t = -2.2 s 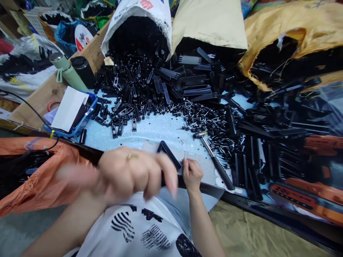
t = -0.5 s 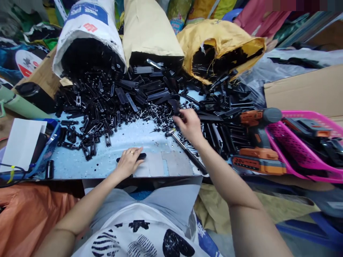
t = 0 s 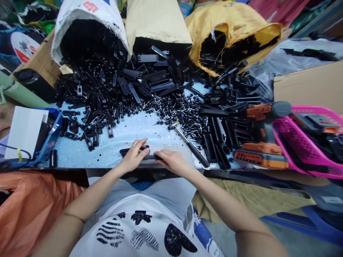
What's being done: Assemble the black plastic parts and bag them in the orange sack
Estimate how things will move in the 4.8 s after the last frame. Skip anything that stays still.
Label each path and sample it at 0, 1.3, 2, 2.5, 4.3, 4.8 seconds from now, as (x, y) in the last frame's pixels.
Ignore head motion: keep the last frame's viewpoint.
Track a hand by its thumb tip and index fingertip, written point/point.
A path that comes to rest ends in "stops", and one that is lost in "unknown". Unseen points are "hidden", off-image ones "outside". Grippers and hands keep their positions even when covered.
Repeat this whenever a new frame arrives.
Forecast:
black plastic channel piece: (134, 151) (142, 151) (140, 151) (141, 151) (135, 153) (138, 152)
left hand: (147, 149)/(146, 140) (159, 123)/(161, 122) (123, 146)/(122, 143) (127, 152)/(130, 149) (133, 159)/(134, 160) (146, 159)/(146, 143)
right hand: (155, 162)/(154, 157) (162, 151)/(163, 148) (167, 122)/(165, 120) (155, 149)/(154, 151) (132, 161)/(130, 152) (138, 165)/(140, 162)

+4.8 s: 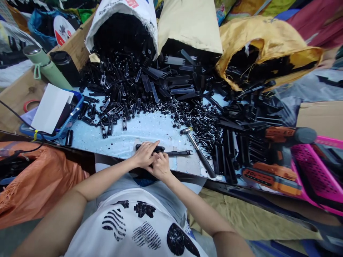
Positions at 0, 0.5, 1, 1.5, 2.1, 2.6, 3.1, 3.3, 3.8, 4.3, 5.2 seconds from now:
small metal hammer with black grip: (197, 151) (197, 151) (197, 151) (197, 151) (197, 151) (197, 151) (197, 151) (197, 151) (197, 151) (180, 126) (200, 150)
black plastic channel piece: (151, 148) (154, 149) (153, 160) (163, 175) (150, 117) stops
black plastic forked strip: (175, 153) (172, 156) (172, 166) (175, 176) (150, 121) stops
black plastic channel piece: hidden hidden hidden hidden (190, 95) (164, 145) (161, 145) (162, 140) (160, 138) (154, 145) (149, 147)
short black plastic link: hidden hidden hidden hidden hidden (121, 110) (152, 138) (154, 137) (156, 134) (150, 144) (143, 158)
left hand: (159, 156)/(160, 141) (157, 157)/(159, 146) (155, 159)/(146, 158) (165, 170)/(166, 153) (123, 100)/(119, 97) (122, 119)/(124, 118) (152, 140)/(155, 132) (153, 140)/(156, 133) (154, 136)/(159, 127) (149, 142)/(152, 132) (145, 145)/(153, 142)
right hand: (148, 160)/(150, 158) (161, 160)/(166, 152) (174, 172)/(179, 169) (157, 146)/(153, 137) (188, 96)/(193, 98) (164, 150)/(166, 142) (162, 141)/(159, 133) (161, 144)/(159, 132) (159, 145)/(162, 130) (176, 124)/(177, 116) (219, 94)/(225, 90)

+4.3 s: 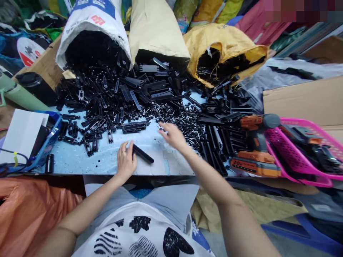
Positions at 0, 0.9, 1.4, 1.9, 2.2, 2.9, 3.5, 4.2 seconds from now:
small metal hammer with black grip: (164, 131) (187, 150) stops
black plastic channel piece: (143, 153) (138, 156) (135, 154) (135, 156) (134, 157) (143, 159) stops
short black plastic link: (137, 155) (133, 169) hidden hidden hidden (133, 169) (132, 165) (132, 165)
black plastic forked strip: hidden (198, 86) (159, 159) (161, 160) (161, 159) (162, 164) (155, 167) (155, 167)
left hand: (136, 152)/(137, 142) (133, 155)/(141, 151) (148, 160)/(147, 151) (153, 168)/(149, 153) (152, 167)/(148, 155) (163, 129)/(164, 128) (124, 150)/(124, 151) (129, 155)/(126, 147)
right hand: (159, 130)/(159, 121) (194, 95)/(198, 90) (157, 165)/(158, 162) (159, 164)/(161, 161) (159, 164)/(160, 160) (167, 154)/(167, 151) (165, 130)/(165, 130) (156, 158)/(152, 156)

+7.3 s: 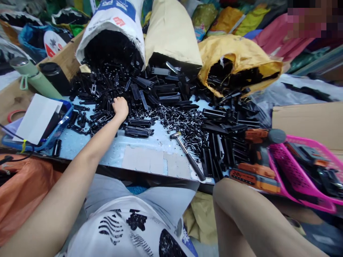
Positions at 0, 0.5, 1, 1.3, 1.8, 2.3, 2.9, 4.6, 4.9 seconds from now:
small metal hammer with black grip: (188, 154) (188, 154) (188, 154) (188, 154) (188, 154) (188, 154) (174, 134) (190, 154) (190, 154)
black plastic channel piece: hidden (208, 161) (173, 153) (155, 148) (152, 150) (150, 151) (149, 154) (145, 155) (145, 156)
short black plastic link: hidden (115, 121) (137, 150) (133, 147) (141, 150) (142, 149) hidden (138, 162) (137, 165)
flat glossy pronged plate: hidden hidden hidden hidden hidden hidden hidden (204, 115) (180, 117)
left hand: (126, 102)/(124, 101) (120, 121)/(118, 116) (138, 152)/(139, 145) (133, 149)/(134, 143) (138, 151)/(143, 144) (141, 152)/(145, 144) (142, 156)/(150, 150) (142, 164)/(143, 149) (141, 164)/(142, 149)

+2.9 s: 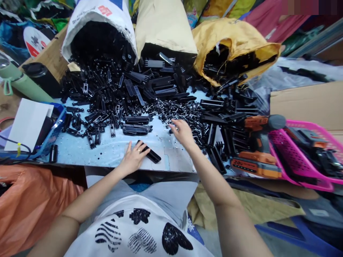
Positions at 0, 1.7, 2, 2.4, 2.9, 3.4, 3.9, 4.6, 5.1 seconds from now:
small metal hammer with black grip: (173, 129) (189, 148) stops
black plastic channel piece: (149, 153) (145, 155) (145, 155) (147, 154) (144, 148) (142, 152) (140, 153) (138, 155) (146, 155)
black plastic forked strip: hidden hidden (194, 92) (179, 94) (160, 146) (160, 164) (164, 162) (163, 161) (165, 166)
flat glossy pronged plate: hidden (200, 108) (177, 113) (161, 119) stops
left hand: (142, 156)/(149, 148) (143, 164)/(142, 148) (142, 163)/(142, 149) (142, 156)/(145, 150) (147, 148)/(148, 146) (149, 155)/(151, 150) (156, 168)/(154, 151) (155, 167)/(151, 155) (167, 128)/(167, 129)
right hand: (168, 127)/(168, 121) (203, 102)/(212, 96) (188, 100)/(189, 97) (180, 102)/(181, 99) (153, 154)/(154, 151) (162, 164)/(163, 160) (163, 165)/(164, 162) (164, 163)/(165, 158) (176, 148)/(174, 143)

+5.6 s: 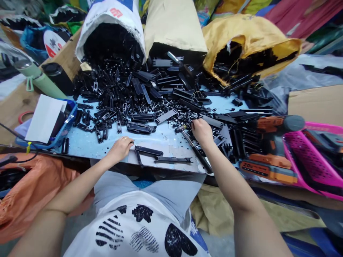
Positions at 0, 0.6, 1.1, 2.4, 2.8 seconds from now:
black plastic channel piece: (149, 151) (150, 152) (152, 153) (152, 205) (142, 147)
black plastic forked strip: (174, 160) (174, 160) (174, 160) (164, 205) (147, 151)
left hand: (132, 143)/(134, 142) (138, 149)/(140, 145) (147, 159)/(152, 152) (137, 194)/(151, 192) (147, 154)/(149, 146)
right hand: (193, 124)/(192, 125) (163, 151)/(164, 153) (164, 154)/(160, 153) (150, 189)/(144, 182) (161, 126)/(158, 118)

